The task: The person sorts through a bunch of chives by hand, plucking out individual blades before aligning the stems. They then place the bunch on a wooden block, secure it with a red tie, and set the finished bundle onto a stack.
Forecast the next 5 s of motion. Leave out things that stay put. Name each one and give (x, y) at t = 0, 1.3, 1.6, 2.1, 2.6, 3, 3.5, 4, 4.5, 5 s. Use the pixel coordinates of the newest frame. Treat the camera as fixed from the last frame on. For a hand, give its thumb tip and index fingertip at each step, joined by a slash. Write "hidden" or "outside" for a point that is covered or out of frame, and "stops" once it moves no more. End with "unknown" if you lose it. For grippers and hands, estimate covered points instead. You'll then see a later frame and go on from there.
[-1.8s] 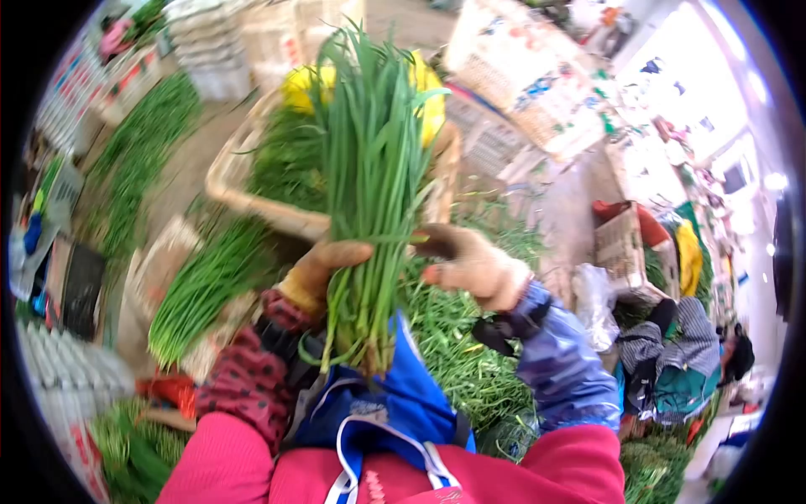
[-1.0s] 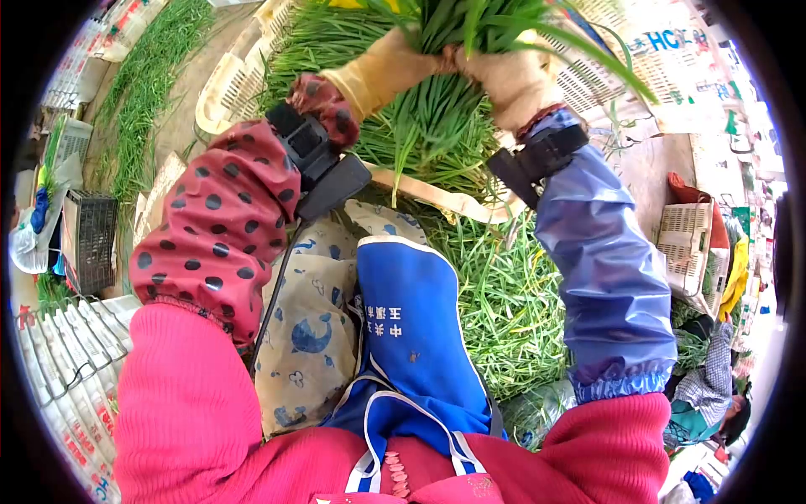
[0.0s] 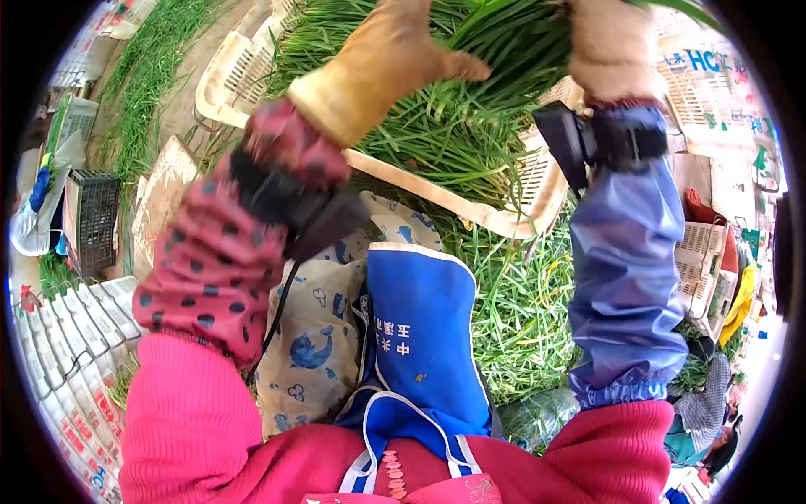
bunch of green chives: (523, 44) (527, 411) (494, 411) (452, 393) (455, 416) (437, 418) (423, 406) stops
left hand: (495, 66)/outside (472, 469)/(495, 424) (396, 466)/(417, 429) (365, 456)/(381, 428) (359, 419)/(434, 431) (357, 415)/(430, 425) (340, 401)/(416, 400) (355, 408)/(429, 411) (352, 401)/(424, 407) (364, 407)/(435, 403)
right hand: outside (568, 456)/(514, 391) (630, 349)/(619, 324) (640, 345)/(634, 337) (573, 371)/(570, 357) (574, 394)/(566, 383) (518, 450)/(517, 436) (518, 428)/(520, 422) (599, 374)/(601, 366) (497, 395)/(495, 377)

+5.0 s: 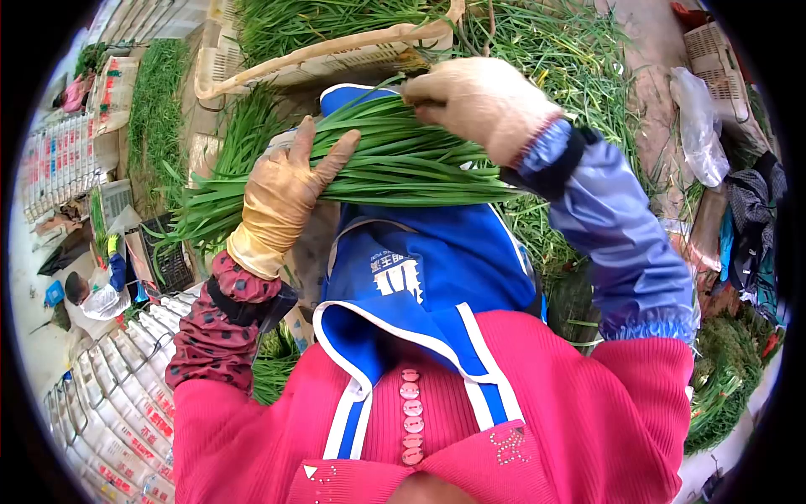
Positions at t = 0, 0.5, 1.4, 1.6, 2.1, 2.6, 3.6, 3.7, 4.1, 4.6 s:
bunch of green chives: (368, 161) (384, 148) (380, 128) (379, 124) (376, 124) (377, 124) (370, 115) (368, 111) (364, 100) (349, 98)
left hand: (306, 168)/(358, 132) (313, 169)/(354, 131) (305, 187)/(312, 151) (316, 189)/(319, 144) (316, 201)/(319, 158) (324, 193)/(331, 160) (315, 194)/(326, 148) (315, 193)/(325, 152) (315, 187)/(324, 155) (313, 187)/(328, 149)
right hand: (426, 109)/(414, 94) (580, 20)/(564, 6) outside (522, 48)/(522, 43) (573, 54)/(552, 43) (487, 75)/(501, 44) (514, 31)/(506, 24) (548, 14)/(545, 3) (511, 46)/(515, 37) (419, 96)/(409, 72)

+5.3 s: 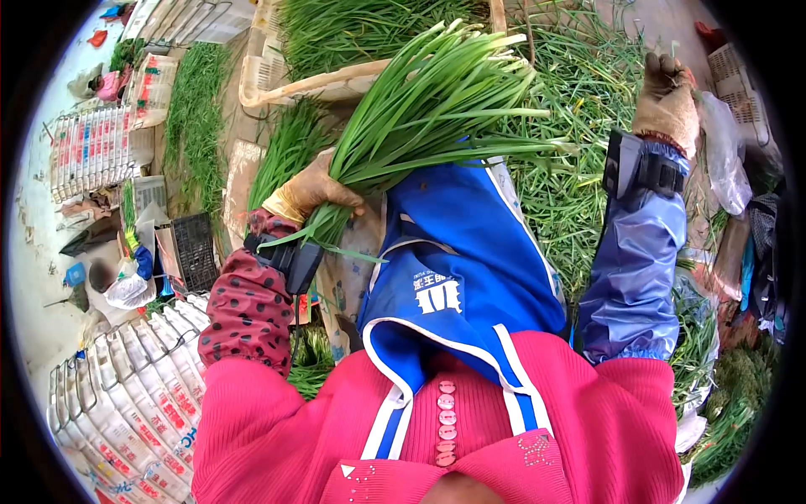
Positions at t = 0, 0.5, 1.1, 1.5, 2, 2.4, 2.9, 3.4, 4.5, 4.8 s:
bunch of green chives: (403, 122) (391, 126) (384, 123) (390, 126) (418, 120) (425, 118) (421, 121) (429, 125) stops
right hand: (682, 68)/(679, 62) (451, 136)/(432, 121) (418, 138)/(410, 123) (423, 116)/(419, 97) (713, 90)/(706, 82) (521, 106)/(515, 94) (512, 88)/(509, 45) (552, 137)/(550, 118) (575, 125)/(577, 117) (579, 202)/(586, 186)

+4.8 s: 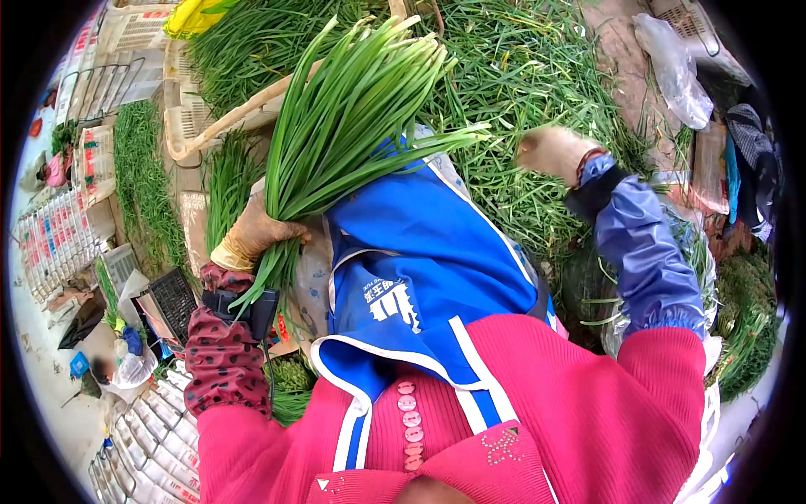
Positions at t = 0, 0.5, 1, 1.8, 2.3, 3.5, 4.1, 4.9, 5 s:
bunch of green chives: (338, 136) (370, 188) (365, 235) (394, 217) (384, 220) (370, 212) (368, 209) (385, 215) (388, 214)
left hand: (307, 232)/(307, 195) (298, 250)/(327, 202) (267, 307)/(221, 209) (380, 223)/(380, 188) (334, 202)/(367, 192) (330, 202)/(355, 190) (339, 207)/(356, 196) (350, 233)/(366, 210) (350, 233)/(366, 208)
right hand: (524, 163)/(528, 144) (456, 84)/(418, 83) (458, 33)/(347, 92) (514, 67)/(502, 47) (466, 139)/(448, 110) (467, 103)/(461, 66) (408, 166)/(392, 146) (452, 94)/(436, 75) (448, 110)/(436, 96)

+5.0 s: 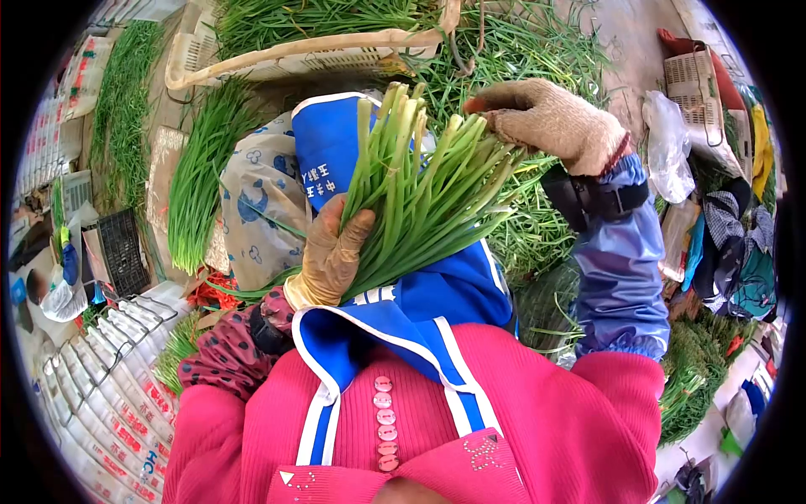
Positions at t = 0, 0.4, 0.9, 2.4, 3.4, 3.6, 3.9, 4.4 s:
bunch of green chives: (409, 202) (405, 209) (405, 206) (406, 206) (419, 211) (422, 210) (426, 217) (418, 209)
left hand: (370, 210)/(383, 190) (369, 201)/(395, 186) (372, 201)/(396, 187) (370, 174)/(384, 178) (386, 202)/(398, 197) (389, 206)/(399, 199) (404, 225)/(403, 187) (406, 231)/(397, 194)
right hand: (495, 124)/(481, 107) (510, 140)/(486, 115) (461, 142)/(470, 108) (679, 87)/(676, 79) (583, 126)/(583, 115) (544, 156)/(550, 103) (514, 168)/(511, 110) (594, 124)/(591, 108)

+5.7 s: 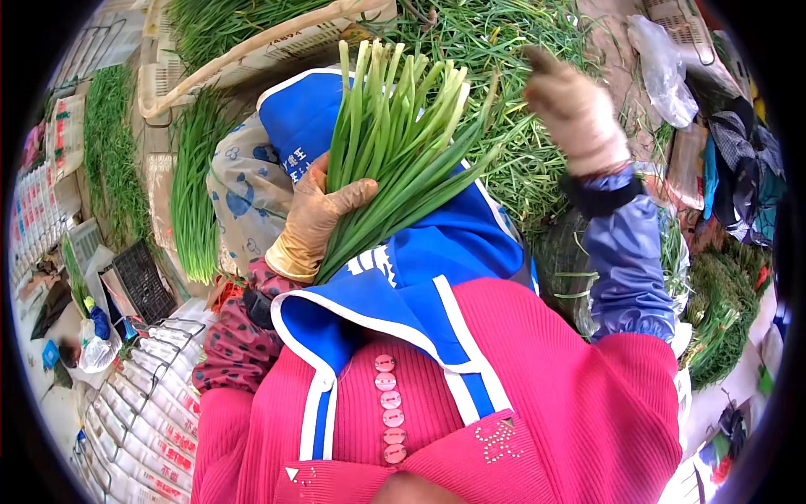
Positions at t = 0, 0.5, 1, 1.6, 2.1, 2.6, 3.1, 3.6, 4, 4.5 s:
bunch of green chives: (388, 164) (388, 161) (386, 176) (355, 193) (356, 187) hidden (126, 293) (162, 228) (194, 205) (198, 202)
left hand: (374, 182)/(372, 151) (377, 185)/(373, 144) (372, 166)/(382, 144) (352, 154)/(371, 156) (397, 203)/(340, 75) (281, 237)/(235, 153) (85, 307)/(94, 175) (126, 245)/(132, 162) (146, 227)/(152, 160) (151, 231)/(164, 153)
right hand: (533, 93)/(531, 83) (535, 125)/(519, 84) (459, 118)/(468, 70) (405, 78)/(393, 18) (350, 70)/(356, 26) unknown

